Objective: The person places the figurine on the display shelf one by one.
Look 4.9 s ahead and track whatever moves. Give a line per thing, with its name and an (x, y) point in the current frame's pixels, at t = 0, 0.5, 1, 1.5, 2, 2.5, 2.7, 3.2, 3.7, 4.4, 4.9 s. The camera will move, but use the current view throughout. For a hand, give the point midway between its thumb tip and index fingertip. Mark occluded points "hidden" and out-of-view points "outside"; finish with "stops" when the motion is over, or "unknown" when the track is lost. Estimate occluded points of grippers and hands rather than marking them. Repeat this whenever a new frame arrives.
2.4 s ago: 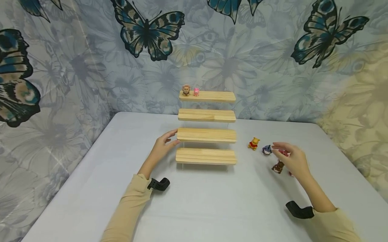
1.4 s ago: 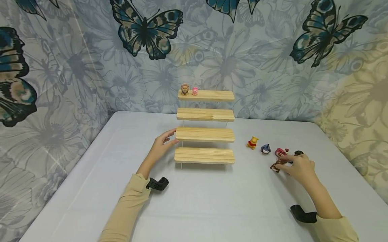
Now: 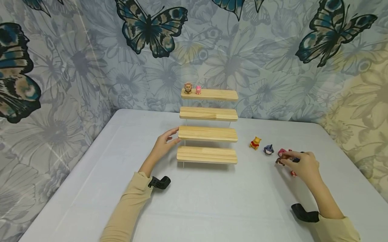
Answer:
brown reindeer figurine: (282, 159) (281, 157) (278, 150) (273, 143) (265, 136) (256, 128) (254, 125) (245, 117) (237, 112) (229, 109) (228, 100)
right hand: (290, 157) (288, 155) (287, 148) (280, 141) (276, 134) (267, 125) (265, 121) (256, 111) (246, 106) (239, 103) (238, 94)

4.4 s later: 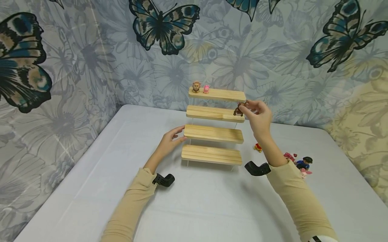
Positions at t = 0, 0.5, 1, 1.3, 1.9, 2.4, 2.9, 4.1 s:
brown reindeer figurine: (239, 110) (238, 101) (236, 94) (232, 92) (224, 88) (220, 87) stops
right hand: (249, 104) (248, 95) (245, 88) (242, 86) (233, 82) (229, 82) stops

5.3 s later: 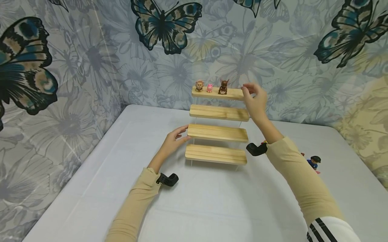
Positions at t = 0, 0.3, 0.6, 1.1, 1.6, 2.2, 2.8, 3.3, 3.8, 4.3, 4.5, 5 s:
right hand: (249, 86) (253, 90) (255, 98) (264, 103) (272, 109) (283, 119) (289, 132) (300, 140) (305, 147) (306, 156) (308, 158) (312, 164)

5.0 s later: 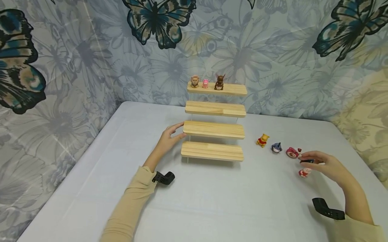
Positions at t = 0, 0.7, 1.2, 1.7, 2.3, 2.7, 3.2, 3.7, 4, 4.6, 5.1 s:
pink Piglet figurine: (306, 171) (306, 172) (307, 172) (307, 172) (304, 170) (304, 167) (296, 164) (297, 159) (297, 157) (294, 149) (286, 143)
right hand: (309, 160) (311, 169) (313, 171) (313, 171) (311, 168) (312, 164) (306, 160) (309, 157) (307, 154) (304, 147) (295, 140)

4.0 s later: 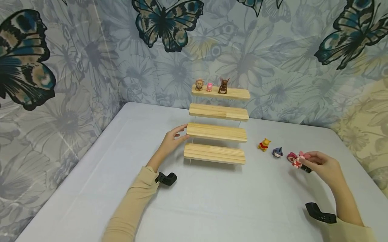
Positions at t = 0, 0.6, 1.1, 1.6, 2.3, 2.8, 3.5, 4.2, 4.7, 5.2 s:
pink Piglet figurine: (299, 161) (297, 153) (289, 147) (283, 142) (272, 132) (263, 121) (255, 111) (247, 94) (242, 88) (241, 88)
right hand: (309, 159) (306, 151) (296, 145) (290, 140) (279, 129) (271, 119) (263, 108) (256, 91) (252, 82) (249, 82)

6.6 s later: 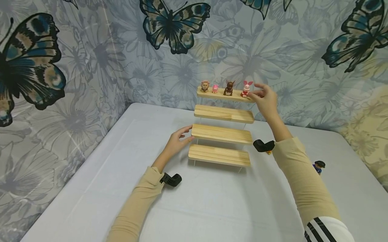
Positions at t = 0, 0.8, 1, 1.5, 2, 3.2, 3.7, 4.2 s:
right hand: (257, 88) (270, 98) (273, 104) (275, 114) (273, 126) (279, 142) stops

